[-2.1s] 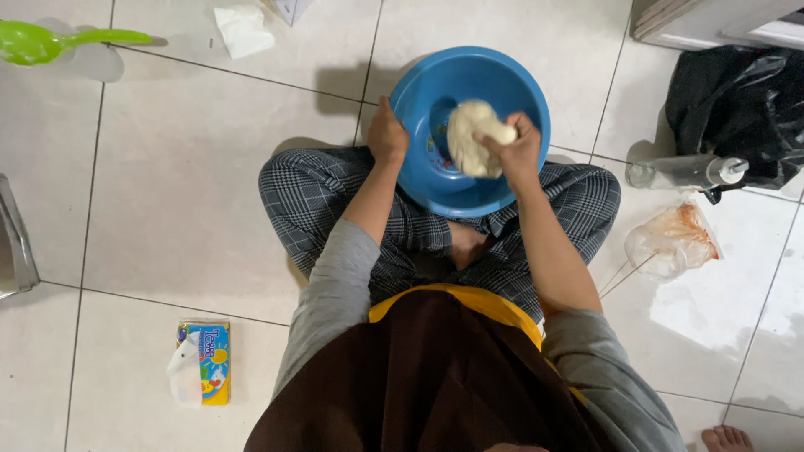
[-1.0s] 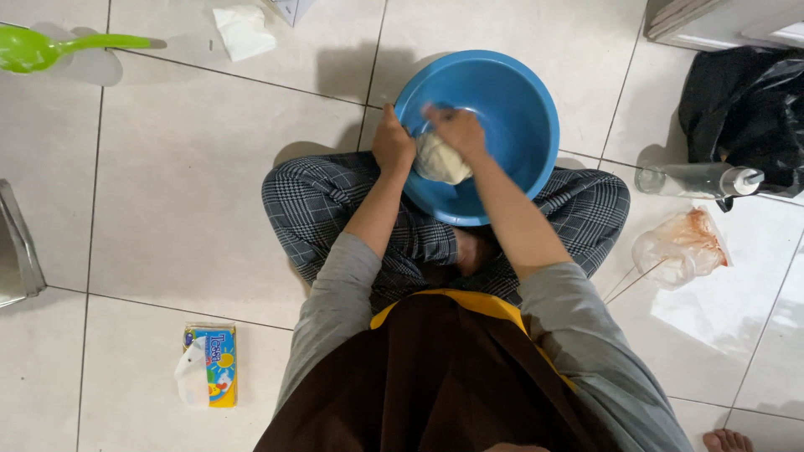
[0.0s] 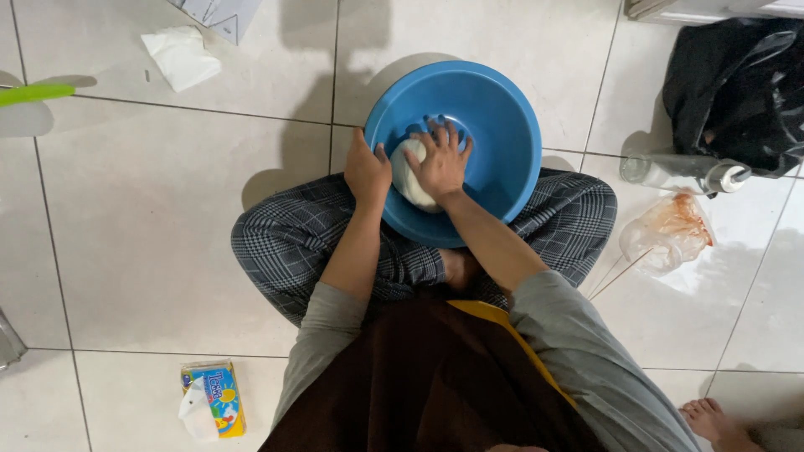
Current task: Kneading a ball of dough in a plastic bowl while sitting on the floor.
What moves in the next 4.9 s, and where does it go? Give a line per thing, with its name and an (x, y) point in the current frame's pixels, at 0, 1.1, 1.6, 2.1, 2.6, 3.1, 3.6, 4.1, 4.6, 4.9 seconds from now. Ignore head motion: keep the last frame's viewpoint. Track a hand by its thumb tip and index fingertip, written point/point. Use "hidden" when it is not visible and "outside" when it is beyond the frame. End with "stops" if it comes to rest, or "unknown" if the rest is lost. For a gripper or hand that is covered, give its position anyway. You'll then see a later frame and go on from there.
ball of white dough: (418, 173) (430, 161) (431, 194) (461, 141) (446, 150) (435, 173) (434, 189) (431, 170) (441, 157) (443, 153)
left hand: (379, 146)/(359, 129) (387, 140)/(376, 123) (383, 137)/(361, 120) (380, 139)/(358, 121) (384, 149)/(362, 130) (380, 135)/(366, 135) (378, 134)/(364, 131) (382, 138)/(373, 145) (383, 142)/(376, 149) (388, 144)/(367, 136)
right hand: (404, 150)/(415, 138) (418, 133)/(421, 118) (428, 213)/(433, 185) (447, 183)/(441, 164) (495, 114)/(487, 124) (404, 165)/(400, 160) (421, 206)/(431, 190) (411, 153)/(426, 148) (423, 116)/(430, 125) (435, 110)/(438, 103)

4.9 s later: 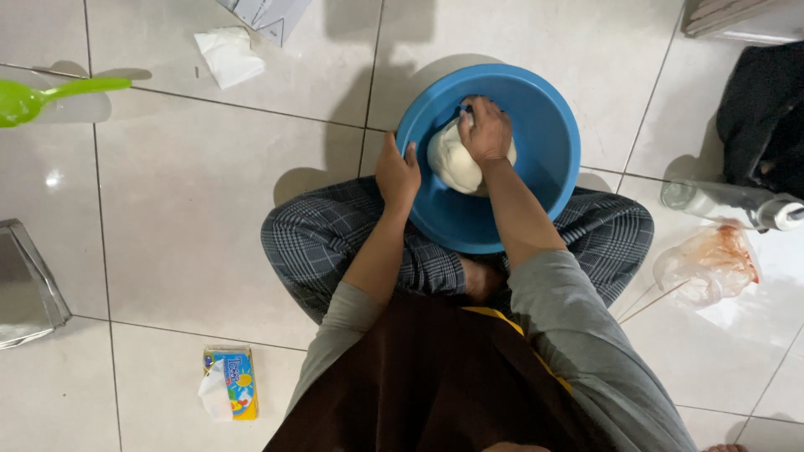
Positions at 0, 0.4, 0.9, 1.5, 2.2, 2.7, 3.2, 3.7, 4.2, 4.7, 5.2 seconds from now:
ball of white dough: (466, 156) (461, 167) (450, 200) (477, 176) (468, 154) (464, 172) (483, 195) (476, 172) (481, 161) (486, 155) (485, 166)
blue plastic bowl: (486, 158) (485, 155) (483, 152) (479, 151) (488, 153) (485, 151) (482, 152) (487, 159) (488, 161) (493, 155) (493, 142)
left hand: (411, 143)/(390, 133) (406, 141)/(391, 127) (406, 141)/(385, 126) (401, 143)/(384, 127) (411, 140)/(392, 124) (407, 134)/(390, 127) (407, 134)/(387, 124) (411, 140)/(395, 137) (411, 147)/(395, 141) (414, 141)/(393, 133) (413, 127)/(392, 113)
right hand: (461, 112)/(466, 105) (451, 133)/(453, 128) (446, 212)/(452, 184) (473, 190)/(480, 199) (502, 88)/(504, 110) (417, 180)/(415, 163) (464, 212)/(478, 205) (451, 166)/(461, 157) (445, 120)/(462, 111) (460, 105)/(477, 100) (455, 143)/(455, 132)

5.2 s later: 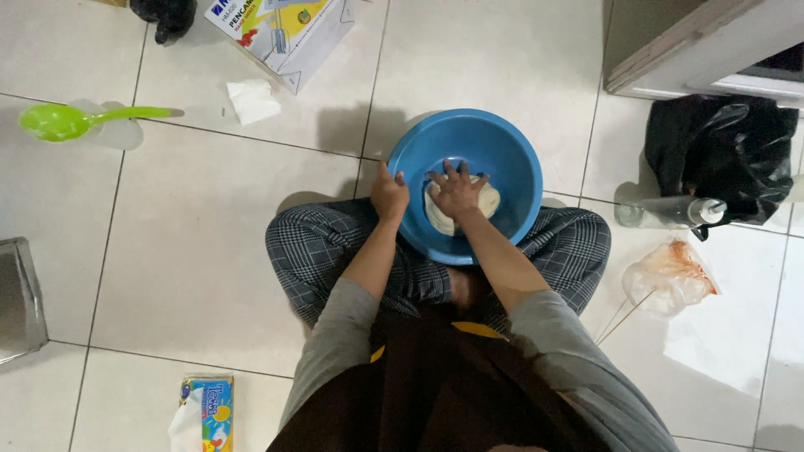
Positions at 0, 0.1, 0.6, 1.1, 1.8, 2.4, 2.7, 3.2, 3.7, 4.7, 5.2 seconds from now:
ball of white dough: (460, 205) (460, 204) (463, 217) (451, 208) (437, 222) (439, 203) (444, 193) (451, 198) (458, 219) (453, 229) (450, 208)
blue plastic bowl: (465, 186) (462, 185) (458, 182) (456, 187) (456, 190) (457, 194) (457, 194) (466, 195) (464, 200) stops
left hand: (399, 173)/(382, 164) (398, 171)/(380, 161) (393, 173)/(377, 163) (390, 180)/(377, 170) (393, 182)/(376, 172) (394, 189)/(383, 182) (392, 190)/(383, 185) (399, 184)/(391, 179) (398, 190)/(391, 185) (393, 195)/(380, 185) (397, 195)/(389, 189)
right hand: (434, 185)/(434, 179) (431, 193)/(435, 186) (446, 233)/(454, 222) (466, 200)/(485, 178) (430, 207)/(456, 189) (433, 170)/(437, 161) (436, 155)/(444, 155) (445, 156)/(450, 155) (416, 227)/(422, 217) (448, 223)/(465, 202) (432, 184)/(448, 183)

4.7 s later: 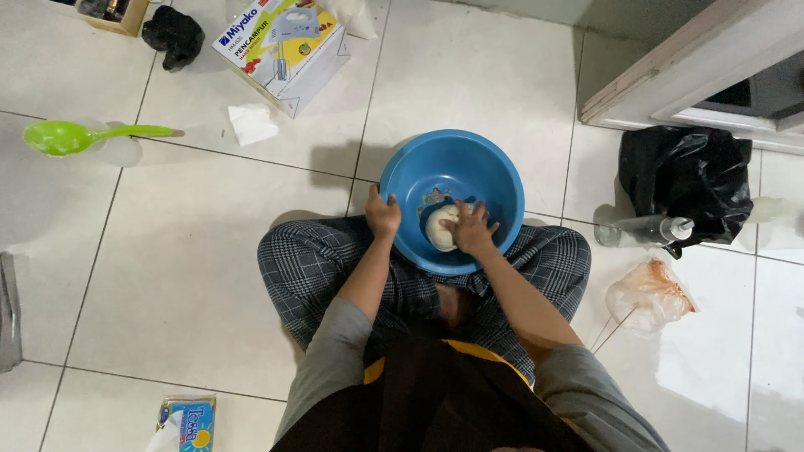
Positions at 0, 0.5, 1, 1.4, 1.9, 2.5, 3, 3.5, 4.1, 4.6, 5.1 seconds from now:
ball of white dough: (447, 227) (444, 207) (446, 198) (450, 198) (450, 218) (452, 239) (453, 202) (448, 204) (448, 201) (424, 224) (436, 232)
left hand: (391, 194)/(378, 186) (394, 194)/(386, 189) (392, 202)/(386, 198) (394, 197)/(388, 193) (396, 198)/(390, 193) (398, 204)/(382, 190) (394, 205)/(375, 190) (392, 205)/(381, 192) (400, 210)/(382, 195) (384, 189)/(389, 196) (384, 191)/(375, 194)
right hand: (442, 222)/(458, 201) (427, 185)/(442, 185) (437, 161)/(441, 169) (441, 156)/(445, 167) (437, 192)/(449, 206) (471, 220)/(467, 230) (440, 215)/(437, 216) (439, 224)/(440, 207) (469, 163)/(469, 178) (398, 213)/(402, 203) (420, 238)/(426, 234)

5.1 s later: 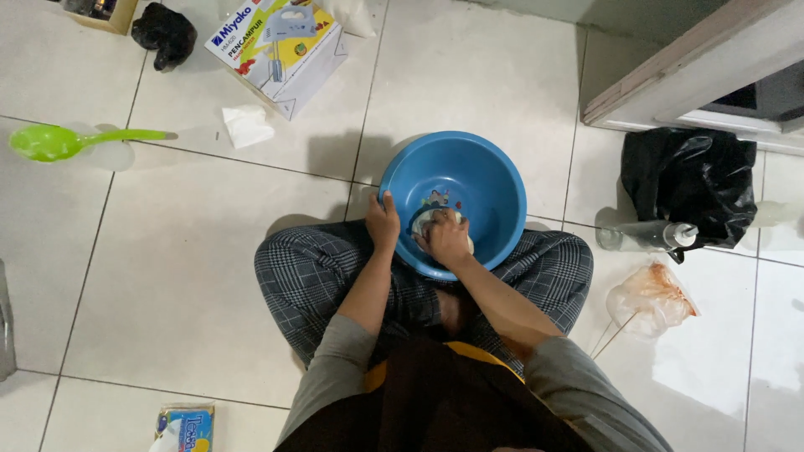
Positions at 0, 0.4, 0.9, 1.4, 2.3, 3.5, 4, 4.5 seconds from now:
ball of white dough: (438, 232) (444, 229) (449, 225) (451, 217) (457, 232) (455, 261) (445, 254) (448, 242)
blue plastic bowl: (452, 205) (457, 211) (463, 221) (463, 219) (471, 223) (456, 217) stops
left hand: (386, 191)/(377, 194) (391, 198)/(385, 203) (402, 218)/(389, 214) (398, 222)/(390, 215) (405, 218)/(398, 208) (394, 219)/(379, 206) (391, 221)/(380, 209) (394, 219)/(386, 208)
right hand: (422, 238)/(429, 235) (422, 213)/(431, 215) (425, 192)/(432, 198) (430, 184)/(435, 188) (437, 202)/(440, 201) (436, 264)/(452, 276) (426, 273)/(439, 254) (413, 231)/(431, 222)

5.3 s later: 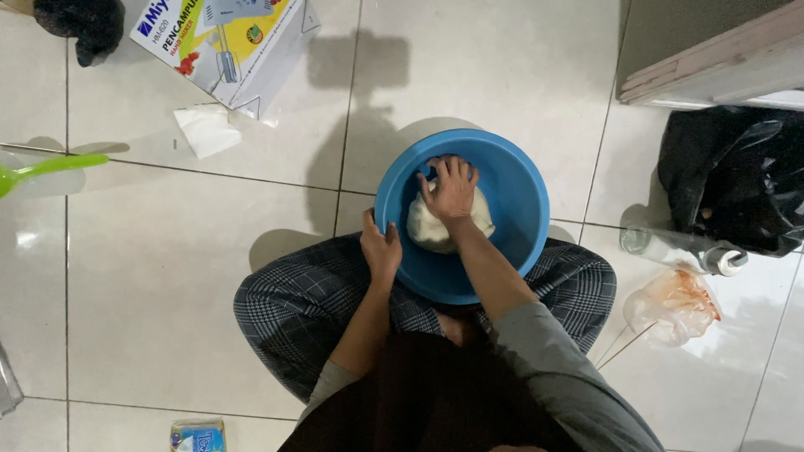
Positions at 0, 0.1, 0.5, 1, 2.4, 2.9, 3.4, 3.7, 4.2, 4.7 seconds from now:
ball of white dough: (448, 216) (449, 216) (449, 218) (457, 231) (452, 220) (437, 241) (436, 252) (435, 241) (441, 233) (444, 217)
left hand: (389, 223)/(380, 211) (388, 223)/(378, 212) (389, 225)/(380, 215) (395, 225)/(386, 212) (387, 216)/(375, 202) (381, 207)/(376, 196) (380, 205)/(372, 193) (380, 211)/(363, 193) (384, 223)/(367, 201) (383, 232)/(364, 208)
right hand: (418, 175)/(433, 170) (416, 173)/(435, 170) (423, 172)/(436, 171) (432, 202)/(437, 192) (465, 231)/(475, 221) (412, 221)/(429, 209) (394, 256)/(414, 243) (399, 237)/(416, 225) (404, 213)/(417, 205) (410, 184)/(421, 186)

